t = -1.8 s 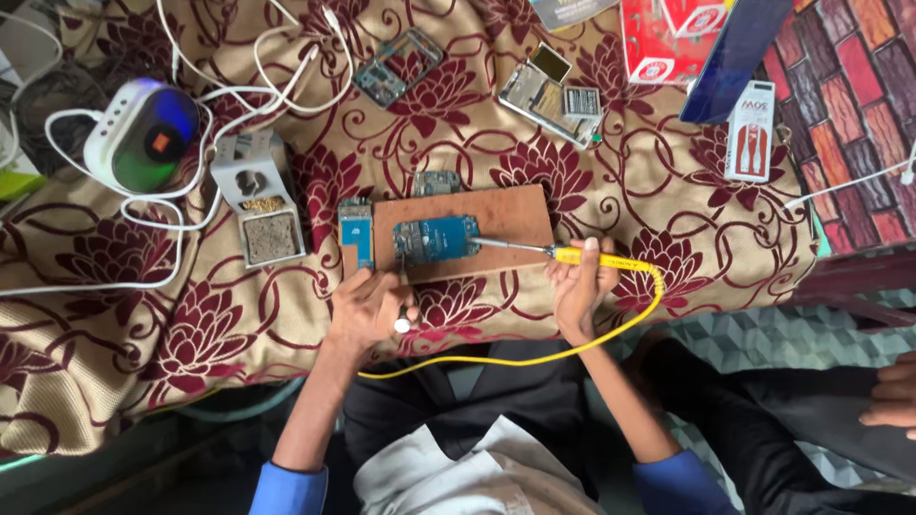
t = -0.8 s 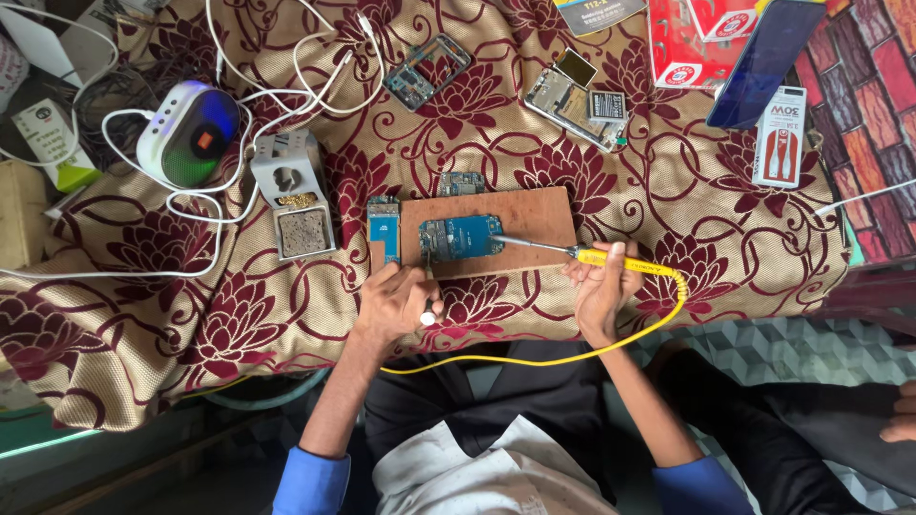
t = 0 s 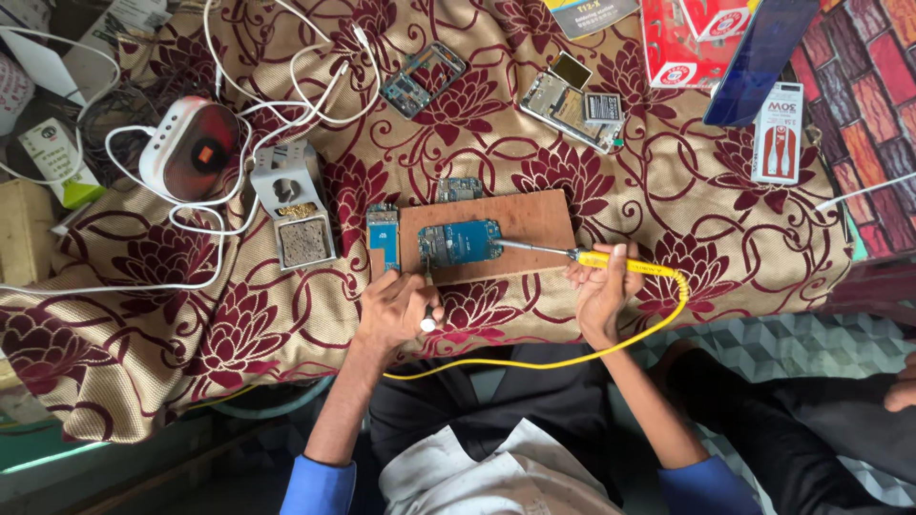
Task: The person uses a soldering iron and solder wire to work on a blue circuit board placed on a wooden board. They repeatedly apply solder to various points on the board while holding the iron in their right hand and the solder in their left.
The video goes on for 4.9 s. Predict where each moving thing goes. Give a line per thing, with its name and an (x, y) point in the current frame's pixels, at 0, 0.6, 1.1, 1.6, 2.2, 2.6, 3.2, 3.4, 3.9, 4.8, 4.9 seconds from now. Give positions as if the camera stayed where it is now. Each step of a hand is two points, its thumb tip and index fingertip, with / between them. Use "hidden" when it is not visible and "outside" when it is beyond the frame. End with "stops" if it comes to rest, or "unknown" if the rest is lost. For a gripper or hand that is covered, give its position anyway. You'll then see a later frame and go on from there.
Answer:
green and white screwdriver: (428, 300) (428, 300) (427, 300) (430, 301) (432, 301) (429, 300) (432, 301) (431, 301) (434, 296) (426, 286) (427, 277)
left hand: (438, 290)/(421, 298) (438, 292)/(422, 301) (438, 292)/(422, 300) (439, 293)/(423, 302) (442, 293)/(428, 299) (441, 294)/(426, 301) (441, 294)/(425, 301) (442, 296)/(426, 301) (446, 292)/(425, 299) (458, 303)/(418, 292) (460, 300)/(424, 290)
right hand: (622, 249)/(600, 252) (618, 247)/(600, 252) (618, 250)/(599, 254) (627, 249)/(604, 251) (620, 249)/(599, 250) (615, 248)/(602, 252) (609, 249)/(597, 256) (607, 250)/(594, 258) (611, 243)/(594, 250) (610, 232)/(594, 239) (611, 232)/(595, 239)

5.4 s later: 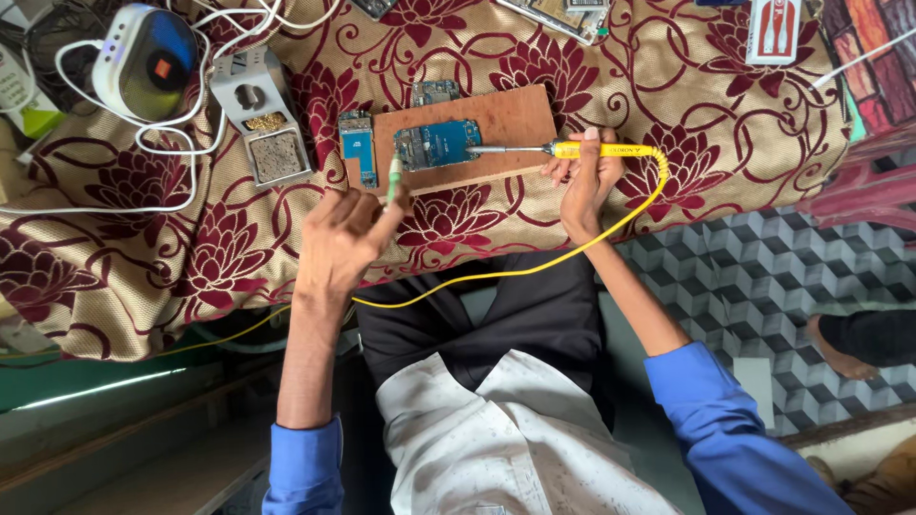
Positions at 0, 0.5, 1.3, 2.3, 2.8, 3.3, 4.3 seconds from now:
yellow soldering iron: (565, 149) (566, 149) (575, 147) (577, 144) (577, 147) (580, 146) (581, 139)
green and white screwdriver: (394, 183) (355, 170) (393, 208) (389, 176) (398, 184) (431, 189) (476, 190)
wide blue circuit board: (438, 145) (438, 145) (438, 145) (438, 145) (438, 145) (438, 145) (465, 122)
left hand: (388, 200)/(390, 195) (358, 192)/(346, 200) (394, 236)/(401, 214) (375, 212)/(395, 179) (396, 220)/(408, 196) (431, 213)/(426, 203) (459, 215)/(467, 196)
right hand: (593, 133)/(574, 142) (598, 132)/(578, 141) (613, 133)/(590, 141) (615, 143)/(588, 138) (621, 139)/(592, 141) (626, 139)/(595, 140) (619, 134)/(589, 130)

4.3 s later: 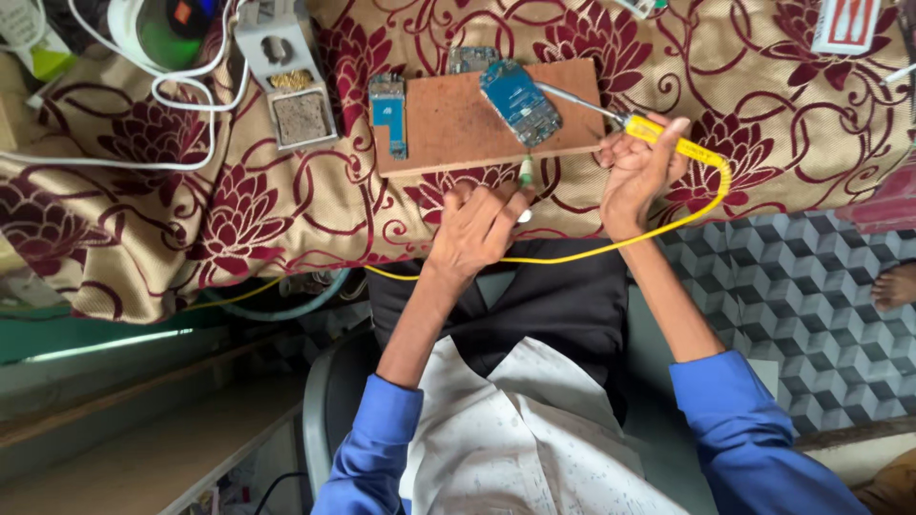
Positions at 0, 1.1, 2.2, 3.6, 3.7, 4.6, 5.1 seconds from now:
yellow soldering iron: (638, 127) (646, 130) (625, 96) (599, 81) (598, 79) (570, 79) (563, 60)
green and white screwdriver: (525, 177) (457, 99) (432, 141) (435, 137) (434, 140) (408, 141) (405, 149)
wide blue circuit board: (520, 103) (505, 122) (487, 121) (476, 122) (470, 117) (460, 111) (460, 111)
left hand: (504, 202)/(517, 183) (428, 118)/(448, 89) (406, 160)/(426, 131) (429, 174)/(442, 152) (430, 183)/(443, 158) (442, 179)/(454, 147) (554, 110)/(544, 33)
right hand: (683, 125)/(647, 118) (699, 125)/(658, 126) (662, 60)/(653, 86) (621, 45)/(619, 75) (624, 44)/(618, 72) (543, 64)/(574, 87) (533, 80)/(557, 62)

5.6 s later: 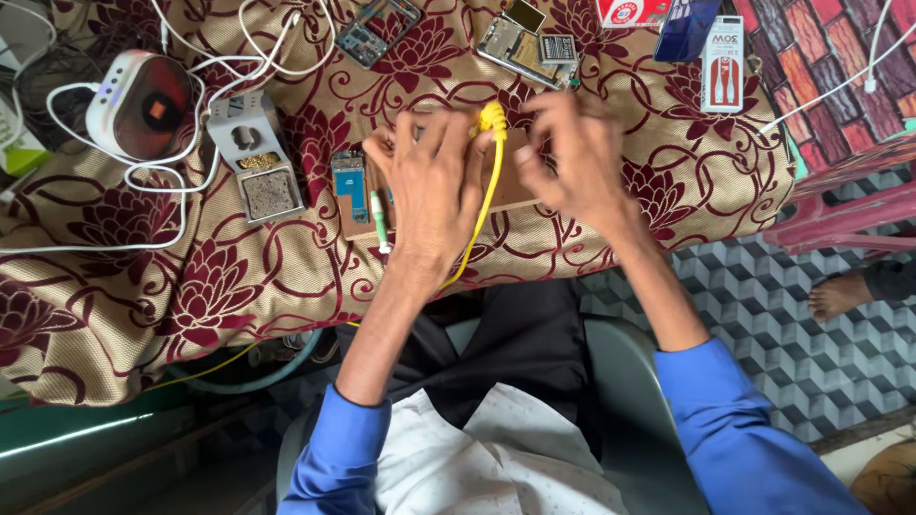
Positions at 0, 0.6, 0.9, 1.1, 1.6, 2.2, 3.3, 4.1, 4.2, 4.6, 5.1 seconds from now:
yellow soldering iron: (472, 126) (486, 125) (490, 123) (484, 121) (485, 159) (489, 188) (528, 221) (534, 211) (508, 226) (507, 211) (480, 194)
left hand: (486, 137)/(476, 125) (493, 142)/(489, 129) (487, 146)/(489, 127) (480, 155)/(484, 129) (493, 179)/(487, 163) (498, 201)/(495, 184) (568, 300)/(569, 264) (511, 294)/(539, 273) (528, 292)/(553, 271) (530, 276)/(538, 270) (503, 253)/(512, 250)
right hand: (531, 146)/(544, 110) (631, 93)/(687, 48) (633, 90)/(676, 56) (636, 91)/(685, 51) (639, 117)/(654, 115) (601, 178)/(610, 182) (541, 250)/(564, 243) (528, 245)/(543, 215) (508, 268)/(519, 227) (603, 159)/(666, 112) (656, 35)/outside

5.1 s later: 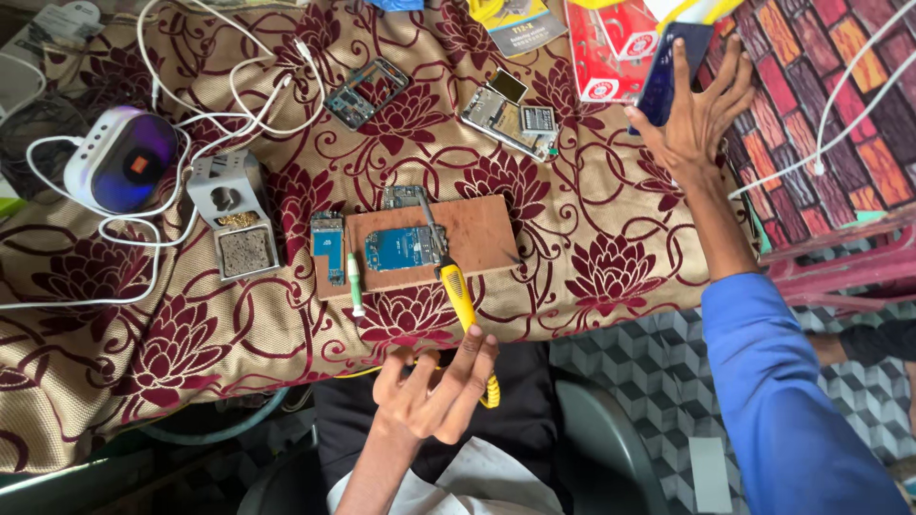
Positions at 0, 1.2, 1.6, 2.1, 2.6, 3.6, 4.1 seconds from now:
yellow soldering iron: (452, 280) (497, 262) (515, 260) (512, 243) (488, 236) (508, 237) (506, 232)
green and white screwdriver: (353, 282) (353, 282) (353, 282) (350, 280) (358, 272) (321, 293) (322, 282)
left hand: (472, 339)/(481, 338) (523, 324)/(527, 296) (518, 351)/(514, 327) (366, 311)/(338, 311) (354, 299)/(338, 307) (306, 286)/(288, 310) (307, 269)/(279, 272)
right hand: (632, 118)/(684, 52) (537, 289)/(537, 264) (553, 269)/(540, 257) (543, 234)/(528, 234) (516, 219)/(509, 232) (544, 212)/(534, 233) (541, 209)/(530, 232)

